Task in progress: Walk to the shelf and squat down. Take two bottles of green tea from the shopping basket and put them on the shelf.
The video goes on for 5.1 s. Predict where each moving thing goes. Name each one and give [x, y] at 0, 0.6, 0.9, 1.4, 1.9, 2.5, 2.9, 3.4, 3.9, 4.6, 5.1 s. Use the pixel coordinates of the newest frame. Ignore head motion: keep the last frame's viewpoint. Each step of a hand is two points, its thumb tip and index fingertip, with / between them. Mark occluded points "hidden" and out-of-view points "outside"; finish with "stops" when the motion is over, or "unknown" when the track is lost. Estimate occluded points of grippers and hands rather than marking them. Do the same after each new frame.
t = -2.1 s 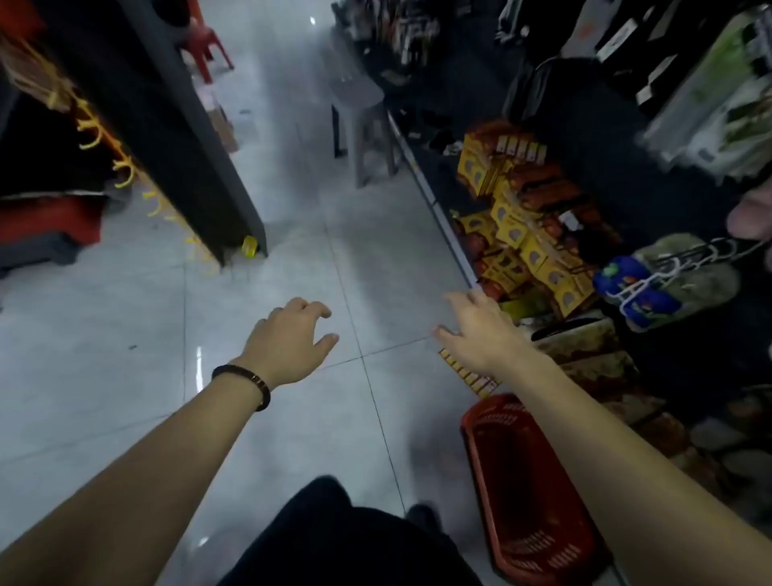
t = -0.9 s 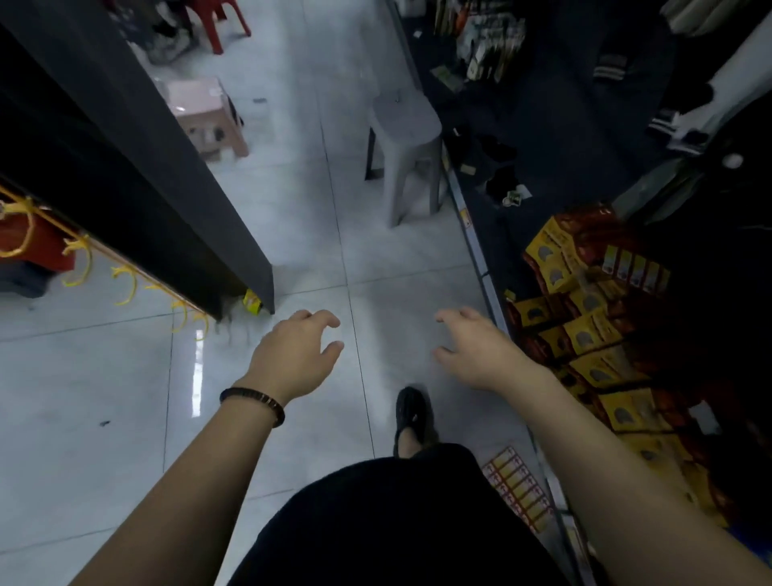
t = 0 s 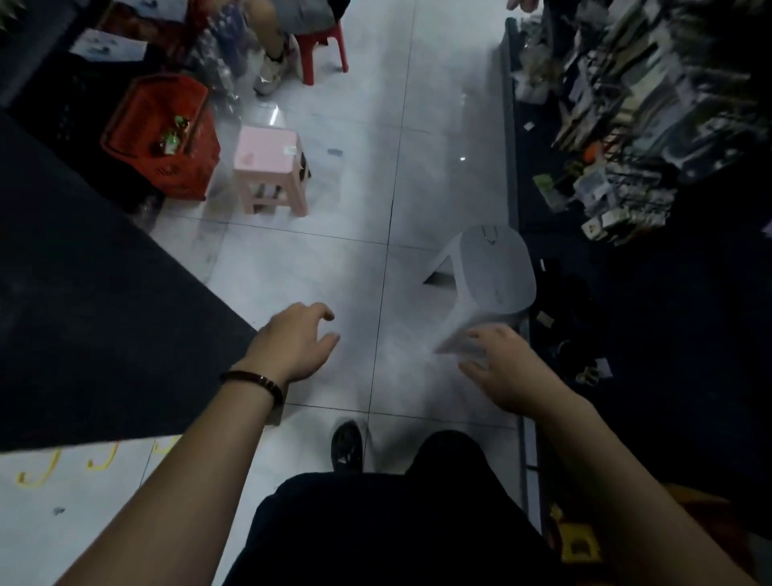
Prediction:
left hand: [340, 332]/[333, 315] [366, 135]/[355, 136] [337, 80]/[327, 83] outside outside outside outside [116, 30]/[115, 42] [162, 113]/[162, 123] [179, 115]/[171, 118] [179, 122]/[180, 127]
right hand: [460, 362]/[468, 333] [442, 153]/[442, 146] [397, 88]/[396, 85] outside outside outside outside [132, 30]/[130, 38] [173, 110]/[162, 116] [178, 109]/[172, 109] [192, 125]/[189, 131]

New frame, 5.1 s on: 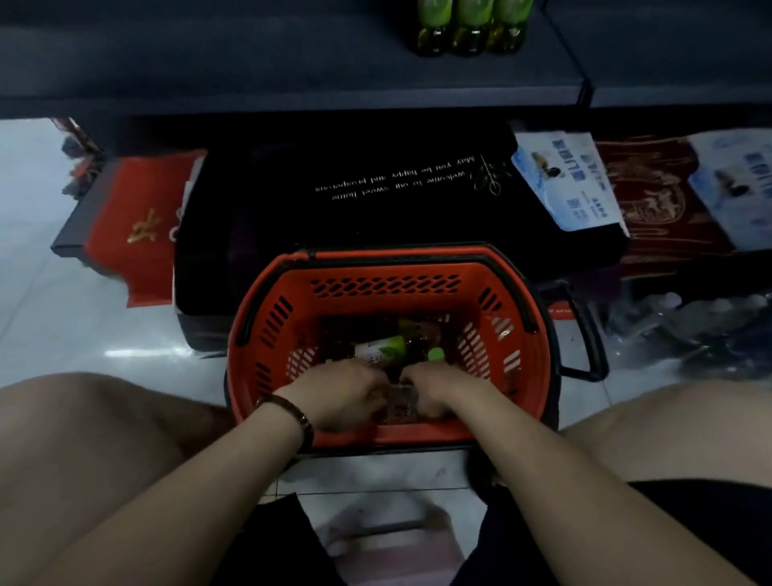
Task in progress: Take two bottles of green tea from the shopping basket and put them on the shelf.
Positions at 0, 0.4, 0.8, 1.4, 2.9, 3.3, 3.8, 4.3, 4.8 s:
green tea bottle: hidden [392, 383] [371, 331] [359, 351] [334, 151] [346, 138] [346, 130] [338, 55] outside
green tea bottle: hidden hidden hidden [436, 373] [418, 157] [415, 131] [399, 132] [398, 51] outside
left hand: [376, 396]/[376, 393] [391, 395]/[360, 411] [396, 335]/[397, 340] [388, 355]/[365, 345] [363, 140]/[349, 129] [334, 120]/[365, 131] [349, 89]/[370, 101] [372, 55]/[342, 17] outside
right hand: [415, 407]/[406, 394] [405, 402]/[417, 381] [396, 357]/[398, 334] [432, 376]/[436, 368] [415, 118]/[392, 132] [420, 90]/[398, 103] [390, 128]/[399, 110] [389, 58]/[396, 21] outside

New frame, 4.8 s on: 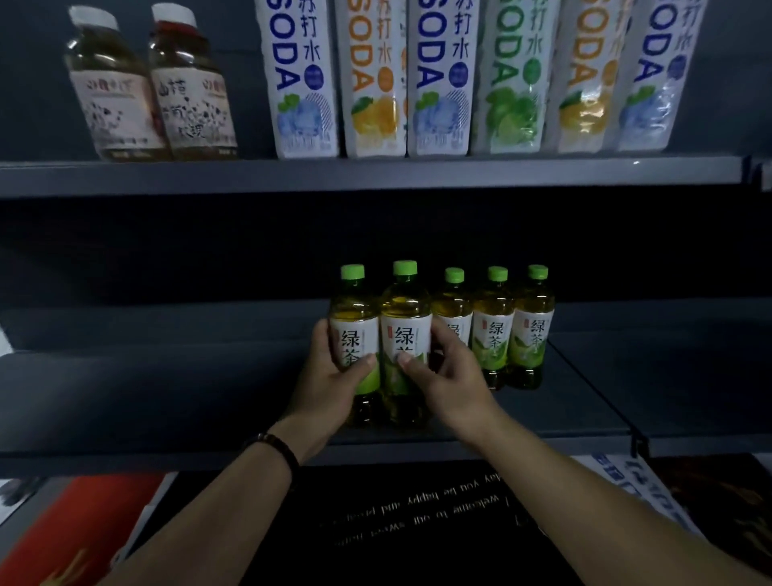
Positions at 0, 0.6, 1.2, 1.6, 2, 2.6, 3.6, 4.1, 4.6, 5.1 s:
green tea bottle: [355, 346] [355, 350] [372, 333] [372, 331] [373, 337] stops
green tea bottle: [407, 343] [402, 347] [414, 331] [413, 328] [412, 336] stops
left hand: [371, 357]/[355, 318] [371, 394]/[357, 353] [386, 375]/[368, 349] [387, 377]/[363, 347] [375, 487]/[381, 478] outside outside outside outside outside
right hand: [403, 358]/[408, 324] [395, 401]/[417, 363] [410, 380]/[432, 362] [414, 384]/[431, 358] [432, 461]/[436, 458] outside outside outside outside outside

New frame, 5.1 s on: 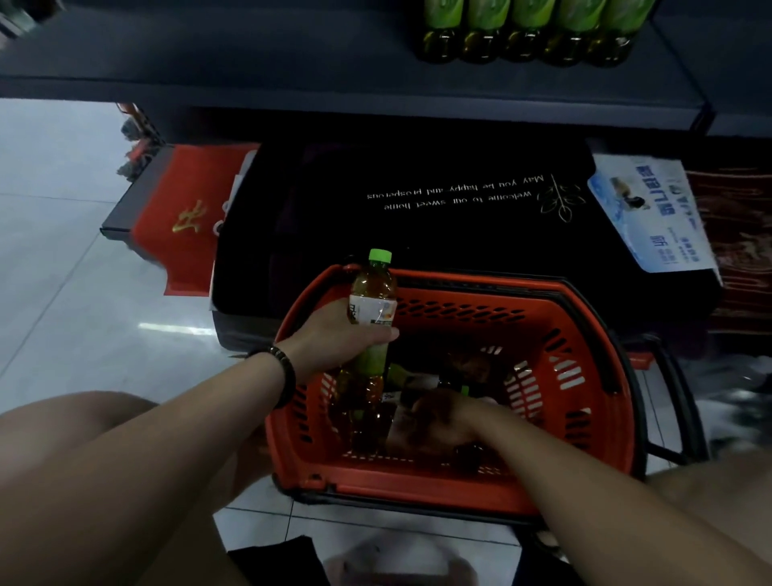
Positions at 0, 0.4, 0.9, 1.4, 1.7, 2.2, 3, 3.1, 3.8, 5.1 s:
green tea bottle: [370, 326] [371, 306] [417, 246] [425, 187] [438, 192] [428, 179] [419, 99] [407, 53] outside outside
green tea bottle: [413, 429] [448, 341] [519, 206] [520, 175] [515, 175] [496, 183] [479, 127] [466, 80] outside outside
left hand: [396, 328]/[392, 320] [401, 297]/[399, 287] [456, 219]/[447, 216] [416, 174]/[451, 170] [458, 186]/[454, 174] [454, 175]/[448, 140] [443, 121]/[421, 38] [431, 75]/outside [361, 13]/outside [375, 28]/[349, 2]
right hand: [416, 425]/[421, 413] [442, 327]/[433, 346] [492, 226]/[495, 208] [504, 185]/[522, 158] [519, 178]/[509, 154] [508, 192]/[506, 156] [466, 132]/[487, 87] [449, 84]/[475, 33] [383, 7]/outside [389, 78]/[380, 15]

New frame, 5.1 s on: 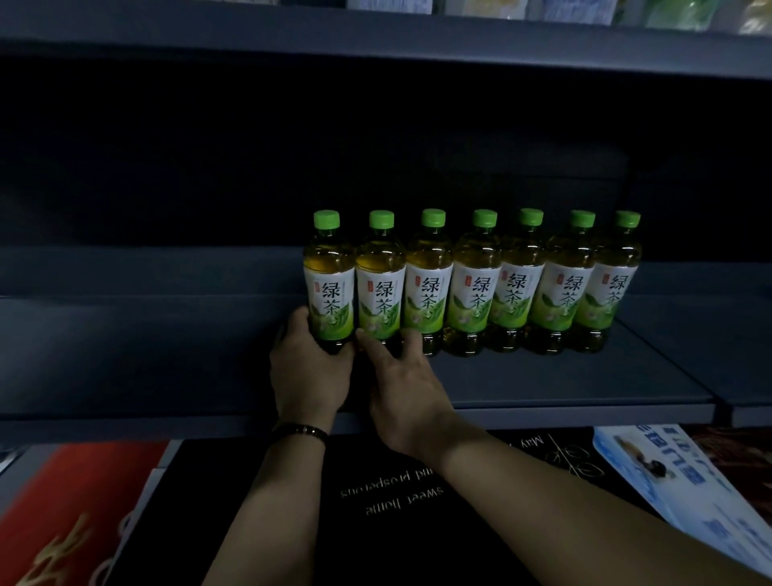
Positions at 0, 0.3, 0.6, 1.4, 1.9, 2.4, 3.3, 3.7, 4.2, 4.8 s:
green tea bottle: [329, 288] [327, 290] [311, 295] stops
green tea bottle: [380, 288] [366, 301] stops
left hand: [357, 337]/[327, 313] [354, 352]/[307, 310] [351, 422]/[329, 397] outside outside outside outside outside outside outside
right hand: [378, 388]/[363, 325] [404, 411]/[386, 366] [470, 542]/[448, 500] outside outside outside outside outside outside outside

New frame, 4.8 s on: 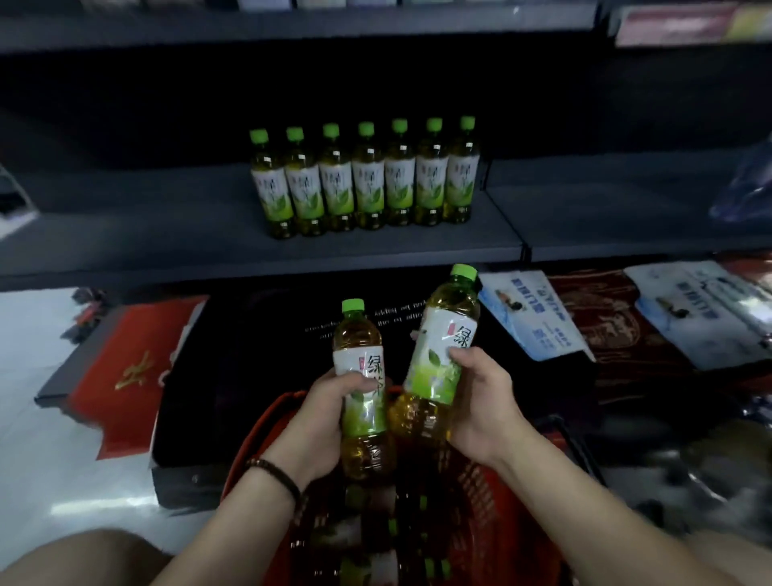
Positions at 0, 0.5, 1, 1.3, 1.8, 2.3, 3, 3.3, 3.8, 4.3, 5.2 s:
green tea bottle: [361, 389] [348, 347] [335, 328] [357, 325] [363, 327] [398, 245] [431, 189] [434, 191] [433, 189] [438, 196] [438, 196]
green tea bottle: [439, 354] [417, 332] [418, 328] [410, 335] [413, 323] [444, 237] [467, 195] [468, 188] [468, 190] [473, 195] [473, 195]
left hand: [378, 392]/[384, 380] [371, 338]/[364, 326] [356, 319]/[355, 311] [373, 337]/[368, 308] [376, 321]/[369, 298] [417, 244]/[398, 219] [448, 197]/[441, 172] [449, 202]/[440, 173] [450, 222]/[440, 192] [441, 231]/[423, 197] [328, 471]/[339, 458]
right hand: [445, 353]/[412, 346] [401, 309]/[392, 328] [398, 322]/[395, 322] [385, 338]/[394, 311] [395, 317]/[403, 296] [443, 243]/[446, 211] [462, 208]/[475, 172] [463, 201]/[476, 172] [454, 221]/[477, 186] [465, 217]/[492, 195] [401, 511]/[403, 497]

